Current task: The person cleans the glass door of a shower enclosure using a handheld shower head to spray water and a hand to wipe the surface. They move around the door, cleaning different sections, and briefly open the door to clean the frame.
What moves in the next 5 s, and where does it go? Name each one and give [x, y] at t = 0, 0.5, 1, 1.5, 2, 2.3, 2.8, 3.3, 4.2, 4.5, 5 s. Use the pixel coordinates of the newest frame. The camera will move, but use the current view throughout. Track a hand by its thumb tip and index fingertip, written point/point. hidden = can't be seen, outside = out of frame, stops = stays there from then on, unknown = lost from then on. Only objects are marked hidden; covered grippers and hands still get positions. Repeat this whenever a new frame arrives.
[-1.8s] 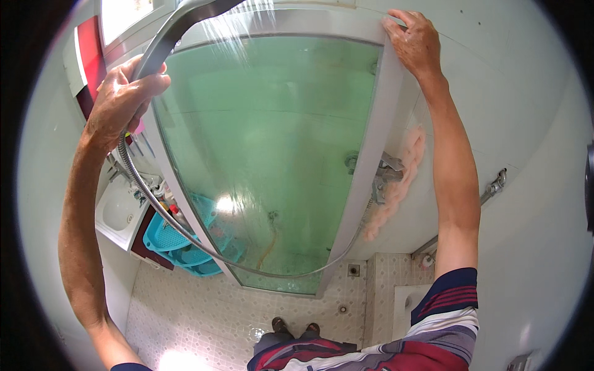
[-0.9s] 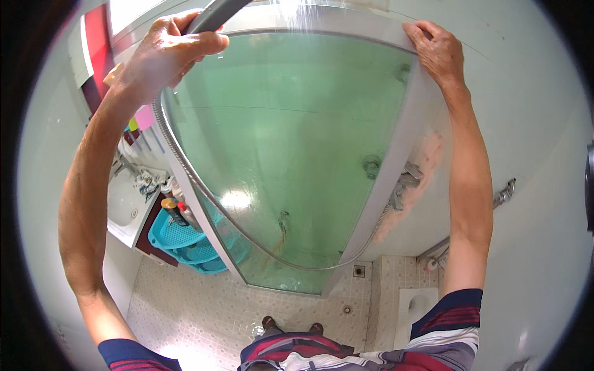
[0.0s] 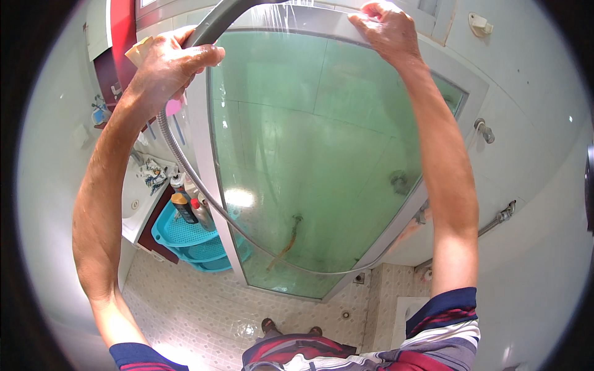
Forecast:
gray handheld shower head with hose: [232, 9] [236, 11] [248, 18] [246, 16] [275, 5] [301, 10] [326, 22] [369, 36] [422, 99] [362, 58] [342, 17]
left hand: [222, 52]/[204, 55] [222, 55]/[210, 57] [242, 53]/[228, 52] [235, 56]/[220, 58] [254, 51]/[243, 47] [280, 55]/[266, 51] [303, 64]/[290, 57] [350, 75]/[333, 63] [394, 154]/[376, 131] [377, 186]/[356, 131] [213, 37]/[189, 21]
right hand: [357, 19]/[368, 14] [361, 18]/[373, 20] [376, 27]/[385, 30] [360, 24]/[371, 27] [318, 46]/[338, 21] [419, 74]/[447, 65] [403, 97]/[424, 80] [396, 118]/[424, 102] [393, 127]/[389, 129] [373, 110]/[371, 110] [327, 17]/[338, 22]

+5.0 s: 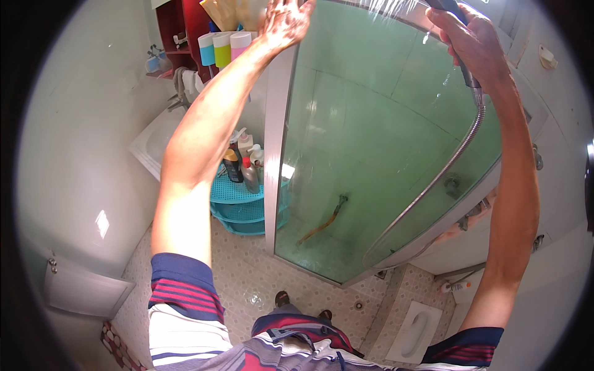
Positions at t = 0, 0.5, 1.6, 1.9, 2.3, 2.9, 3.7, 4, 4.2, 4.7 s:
gray handheld shower head with hose: [447, 7] outside [351, 55] [327, 86] [325, 102] [349, 120] [330, 139] [320, 148] [319, 157] [314, 166]
left hand: outside outside [275, 66]/[265, 61] [261, 138]/[257, 135] [277, 127]/[255, 115] [275, 135]/[255, 122] [290, 194]/[275, 179] [282, 154]/[258, 146] [278, 185]/[262, 188] [282, 159]/[279, 150]
right hand: [435, 3]/[439, 10] outside/[418, 7] [353, 80]/[366, 82] [335, 117]/[346, 112] [333, 133]/[344, 131] [355, 154]/[359, 151] [339, 171]/[344, 168] [330, 181]/[337, 178] [329, 189]/[336, 185] [323, 195]/[330, 190]

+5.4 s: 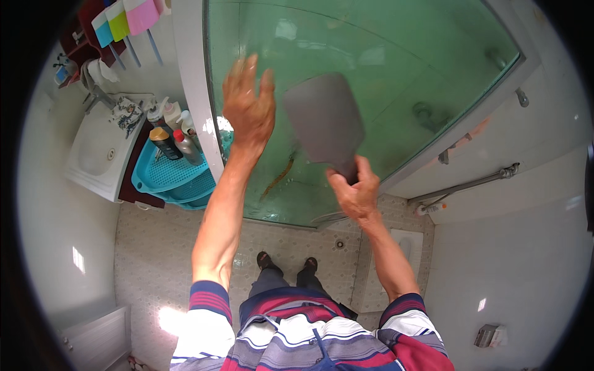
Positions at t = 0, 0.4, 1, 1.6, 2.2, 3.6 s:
gray handheld shower head with hose: [330, 134] [425, 164] [385, 203] [406, 216] [390, 239] [381, 289]
left hand: [270, 72]/[258, 60] [344, 157]/[344, 148] [367, 182]/[369, 189] [418, 182]/[419, 172] [450, 136]/[456, 125] [226, 271]/[224, 272]
right hand: [334, 170]/[346, 160] [401, 193]/[400, 188] [372, 221]/[368, 220] [397, 222]/[387, 221] [385, 239]/[376, 241] [379, 281]/[372, 285]

